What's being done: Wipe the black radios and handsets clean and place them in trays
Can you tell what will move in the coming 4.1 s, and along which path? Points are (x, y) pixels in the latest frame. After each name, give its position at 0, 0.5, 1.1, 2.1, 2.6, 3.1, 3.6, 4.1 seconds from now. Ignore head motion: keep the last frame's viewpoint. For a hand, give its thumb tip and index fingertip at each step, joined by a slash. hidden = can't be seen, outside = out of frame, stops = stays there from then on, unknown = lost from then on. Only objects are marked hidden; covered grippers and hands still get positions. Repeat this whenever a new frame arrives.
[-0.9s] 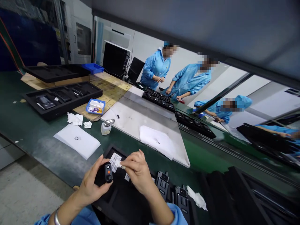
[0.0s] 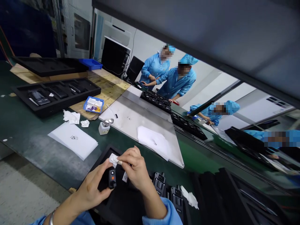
black radio with orange button: (111, 178) (108, 177) (112, 178) (114, 167) (121, 156) (120, 178) (123, 177) (124, 175)
small white wipe: (117, 162) (109, 176) (116, 165) (143, 173) (153, 171) (147, 175) (140, 172) (141, 173)
left hand: (108, 181)/(107, 159) (108, 179)/(106, 157) (110, 182)/(107, 158) (117, 169)/(114, 148) (124, 158)/(123, 140) (123, 181)/(121, 162) (125, 182)/(122, 159) (126, 180)/(123, 158)
right hand: (120, 159)/(115, 159) (115, 173)/(107, 176) (119, 165)/(114, 166) (145, 174)/(143, 173) (155, 172)/(153, 172) (150, 177)/(147, 175) (143, 174)/(141, 171) (144, 174)/(142, 172)

